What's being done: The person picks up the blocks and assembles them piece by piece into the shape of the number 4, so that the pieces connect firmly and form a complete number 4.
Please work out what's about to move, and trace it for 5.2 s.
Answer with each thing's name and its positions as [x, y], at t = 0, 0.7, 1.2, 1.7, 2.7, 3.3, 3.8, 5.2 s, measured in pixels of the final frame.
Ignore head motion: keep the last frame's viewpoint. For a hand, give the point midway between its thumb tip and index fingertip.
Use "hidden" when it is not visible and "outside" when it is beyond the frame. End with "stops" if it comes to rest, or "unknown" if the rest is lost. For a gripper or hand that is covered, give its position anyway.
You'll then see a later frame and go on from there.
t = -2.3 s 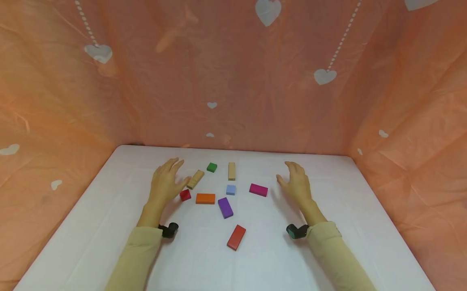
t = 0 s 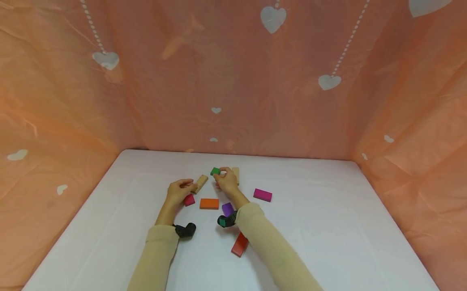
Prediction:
natural wood rectangular block: [200, 184] [200, 183] [201, 183] [203, 183] [208, 183] stops
left hand: [192, 183] [192, 185] [193, 186] [196, 186] [203, 187] [204, 187] [203, 186] [187, 192]

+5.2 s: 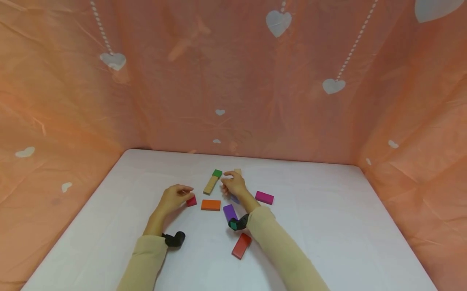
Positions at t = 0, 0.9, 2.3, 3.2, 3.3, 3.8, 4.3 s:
small red square block: [191, 201] [191, 201] [194, 199] [199, 198] [200, 198] [203, 198] [204, 198]
left hand: [189, 193] [187, 197] [191, 200] [196, 198] stops
right hand: [219, 177] [218, 196] [217, 205] [221, 201] stops

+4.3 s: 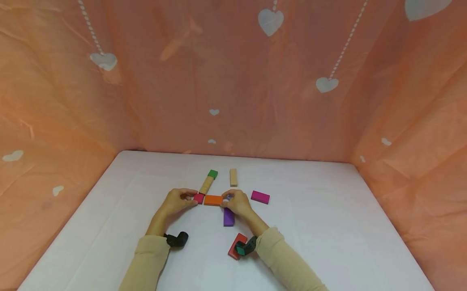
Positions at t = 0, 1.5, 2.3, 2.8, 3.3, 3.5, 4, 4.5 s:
left hand: [194, 198] [195, 193] [203, 197] stops
right hand: [218, 202] [221, 202] [226, 209] [234, 200] stops

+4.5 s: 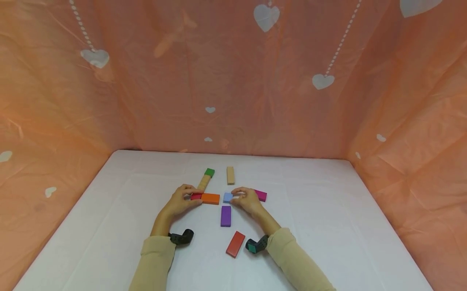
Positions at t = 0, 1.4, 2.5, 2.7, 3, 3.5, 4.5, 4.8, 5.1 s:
right hand: [228, 198] [224, 200] [236, 195] [240, 194] [249, 192] [256, 192] [260, 196] stops

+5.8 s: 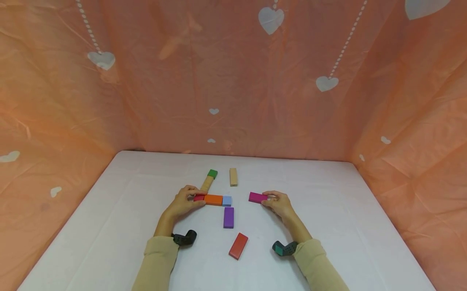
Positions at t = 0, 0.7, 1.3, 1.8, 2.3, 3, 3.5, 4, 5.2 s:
magenta rectangular block: [258, 198] [255, 198] [253, 199] [251, 200] [249, 200] [247, 201] [246, 201] [243, 201] [241, 202]
right hand: [260, 198] [258, 199] [254, 199] [253, 200] [251, 201] [249, 201] [246, 201] [245, 202] [242, 202]

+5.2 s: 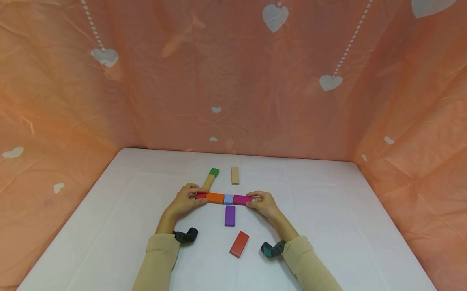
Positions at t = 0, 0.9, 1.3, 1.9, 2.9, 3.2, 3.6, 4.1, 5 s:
right hand: [244, 200] [243, 201] [243, 201] [243, 192] [238, 177] [237, 174] stops

